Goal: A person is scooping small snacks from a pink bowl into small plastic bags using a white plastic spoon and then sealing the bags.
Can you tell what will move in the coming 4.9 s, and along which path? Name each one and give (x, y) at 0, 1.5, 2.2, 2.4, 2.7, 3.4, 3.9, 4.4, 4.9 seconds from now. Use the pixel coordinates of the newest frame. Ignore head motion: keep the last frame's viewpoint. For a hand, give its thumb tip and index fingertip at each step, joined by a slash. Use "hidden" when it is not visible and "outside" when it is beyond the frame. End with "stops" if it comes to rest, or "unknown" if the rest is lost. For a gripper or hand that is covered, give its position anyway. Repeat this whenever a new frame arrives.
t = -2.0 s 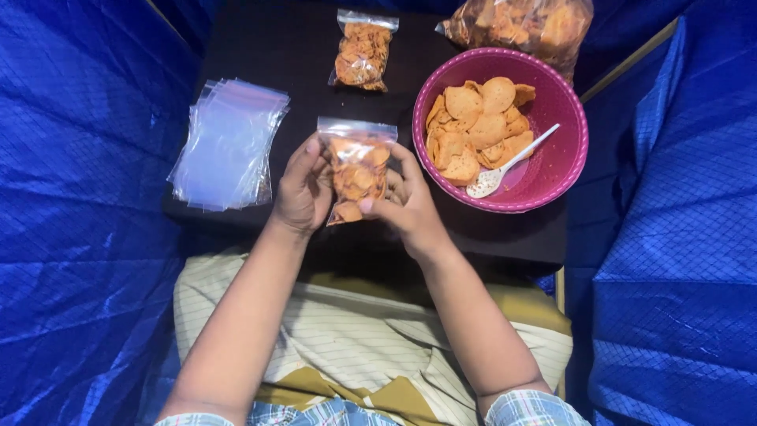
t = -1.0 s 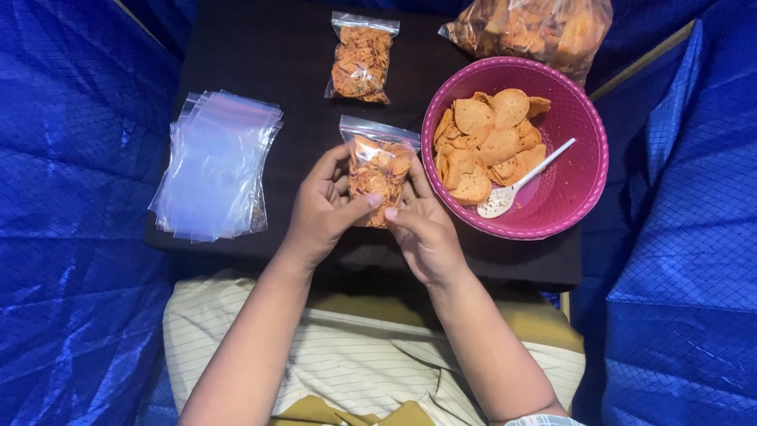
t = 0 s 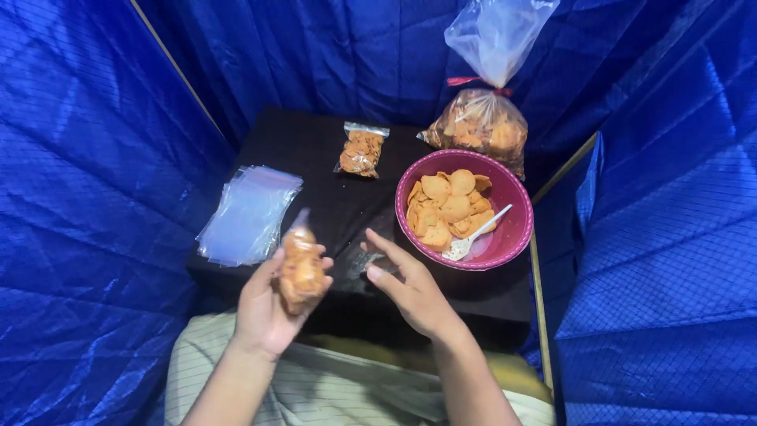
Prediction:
small zip bag filled with chips: (302, 265) (334, 288) (314, 345) (314, 350) (321, 323) (329, 219) (340, 245) stops
left hand: (279, 253)/(306, 242) (323, 309)/(340, 279) (293, 348)/(317, 326) (291, 340)/(319, 329) (299, 294)/(332, 302) (336, 228)/(334, 206) (345, 263)/(345, 235) (336, 252)/(343, 227) (328, 243)/(334, 215)
right hand: (372, 276)/(367, 235) (399, 333)/(382, 257) (420, 416)/(429, 280) (414, 422)/(426, 285) (388, 363)/(404, 252) (348, 274)/(370, 212) (347, 291)/(386, 227) (337, 290)/(365, 228) (333, 291)/(364, 227)

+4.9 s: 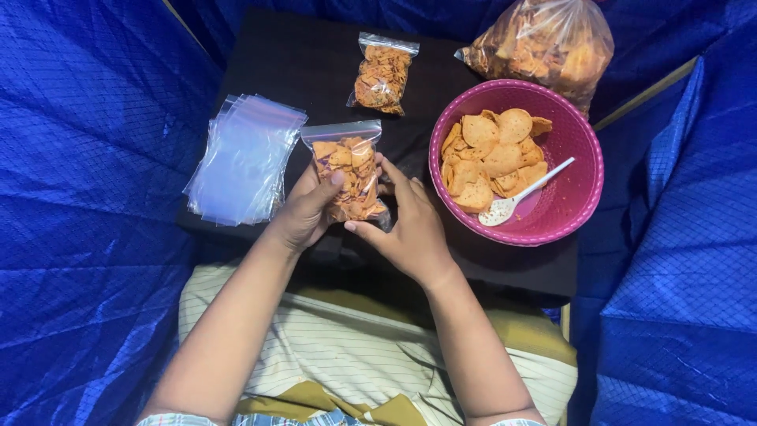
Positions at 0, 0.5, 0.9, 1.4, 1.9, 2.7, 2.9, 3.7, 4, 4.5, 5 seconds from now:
small zip bag filled with chips: (348, 174) (350, 170) (357, 170) (358, 162) (364, 169) (361, 163) (359, 163) (370, 164) (373, 156) (353, 158) (361, 174)
left hand: (338, 176)/(345, 144) (367, 201)/(354, 153) (365, 191)/(355, 158) (367, 194)/(356, 153) (367, 197)/(362, 162) (360, 185)/(359, 152) (359, 185)/(358, 151) (368, 190)/(365, 160) (368, 176)/(357, 140) (364, 185)/(359, 138) (368, 185)/(362, 156)
right hand: (344, 230)/(381, 159) (359, 214)/(382, 160) (358, 219)/(381, 166) (364, 210)/(380, 168) (364, 214)/(380, 175) (376, 211)/(386, 163) (377, 210)/(385, 163) (374, 206)/(395, 159) (375, 197)/(398, 154) (354, 220)/(367, 173) (370, 207)/(391, 155)

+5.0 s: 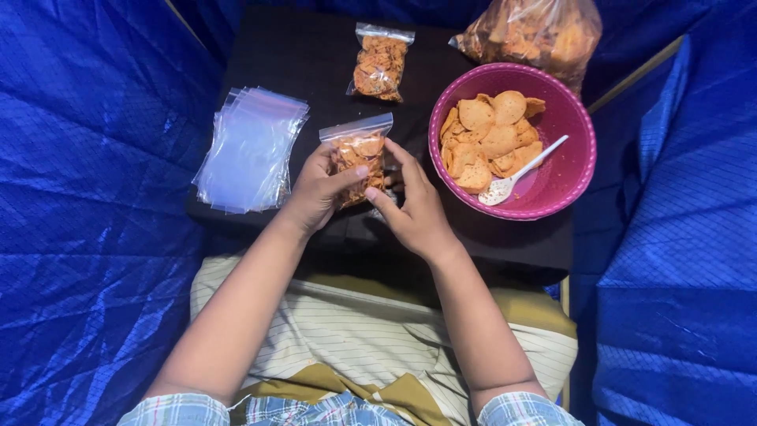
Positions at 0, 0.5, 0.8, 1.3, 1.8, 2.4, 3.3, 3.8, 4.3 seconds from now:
small zip bag filled with chips: (357, 161) (357, 163) (362, 141) (372, 89) (372, 92) (377, 99) (378, 103) stops
left hand: (365, 171)/(358, 144) (369, 169)/(360, 141) (373, 143)/(357, 112) (372, 102)/(352, 74) (369, 109)/(356, 77) (376, 115)/(361, 81) (372, 116)/(358, 80) (368, 123)/(368, 85) (366, 123)/(360, 83)
right hand: (367, 192)/(386, 141) (362, 191)/(386, 140) (366, 165)/(390, 121) (376, 122)/(401, 80) (380, 117)/(403, 79) (386, 120)/(408, 82) (379, 128)/(414, 76) (382, 135)/(397, 82) (383, 132)/(415, 73)

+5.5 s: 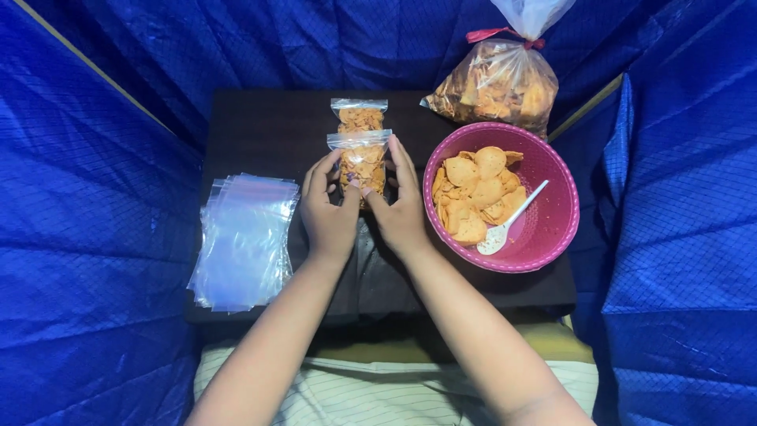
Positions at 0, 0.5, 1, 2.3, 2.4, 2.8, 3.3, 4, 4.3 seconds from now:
stack of empty clear zip bags: (244, 241) (244, 241) (244, 241) (232, 253) (226, 259) (229, 232) (258, 229) (249, 261) (243, 266)
left hand: (356, 185)/(341, 152) (353, 186)/(336, 154) (335, 297)/(304, 271) (204, 248)/(177, 221) (198, 257)/(166, 225) (195, 255)/(156, 214) (227, 242)/(186, 205) (228, 259)/(225, 255) (191, 270)/(212, 257)
right hand: (362, 193)/(388, 136) (369, 195)/(387, 140) (350, 208)/(367, 159) (262, 244)/(279, 211) (257, 246)/(273, 212) (261, 250)/(262, 219) (277, 248)/(271, 216) (269, 256)/(242, 240) (302, 253)/(251, 251)

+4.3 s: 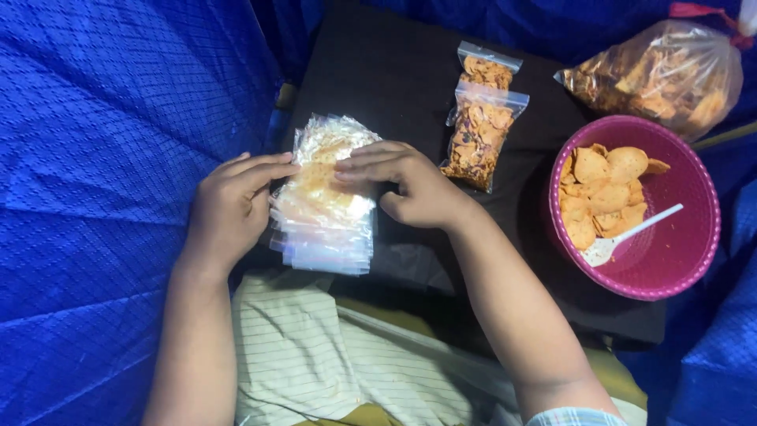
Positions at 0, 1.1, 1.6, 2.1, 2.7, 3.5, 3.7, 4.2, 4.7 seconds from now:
seasoning-stained clear plastic bag: (325, 181) (331, 180) (338, 171) (345, 170) (345, 171) (343, 177) stops
left hand: (268, 179)/(295, 173) (298, 165)/(304, 141) (314, 168)/(302, 132) (336, 167)/(324, 125) (333, 166)/(323, 136) (328, 172)/(320, 148) stops
right hand: (390, 200)/(339, 179) (353, 170)/(346, 122) (371, 155)/(374, 110) (373, 158)/(369, 114) (368, 168)/(359, 127) (371, 171)/(353, 129) stops

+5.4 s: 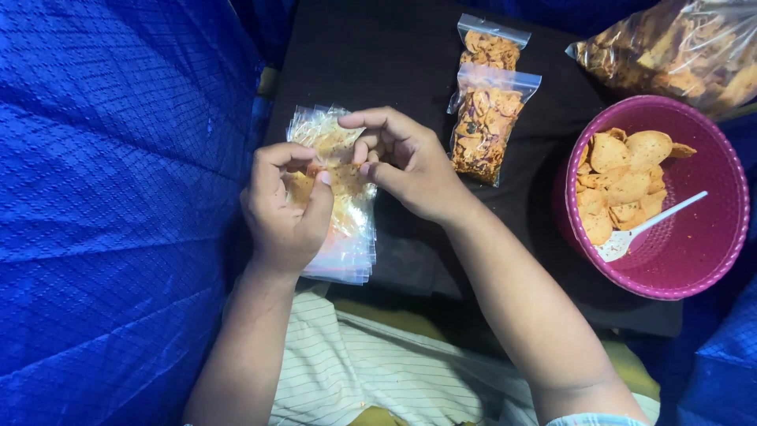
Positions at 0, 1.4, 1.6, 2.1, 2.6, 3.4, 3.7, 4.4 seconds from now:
seasoning-stained clear plastic bag: (339, 182) (339, 180) (342, 171) (361, 152) (366, 141) (378, 135) stops
left hand: (323, 174)/(312, 158) (314, 168)/(306, 152) (320, 162)/(301, 139) (319, 172)/(302, 140) (312, 180)/(299, 148) (306, 198)/(303, 156) (306, 200)/(304, 156) (314, 197)/(309, 156)
right hand: (361, 169)/(343, 120) (372, 173)/(348, 120) (365, 165)/(351, 120) (398, 124)/(401, 86) (410, 116)/(416, 84) (430, 110)/(439, 82) stops

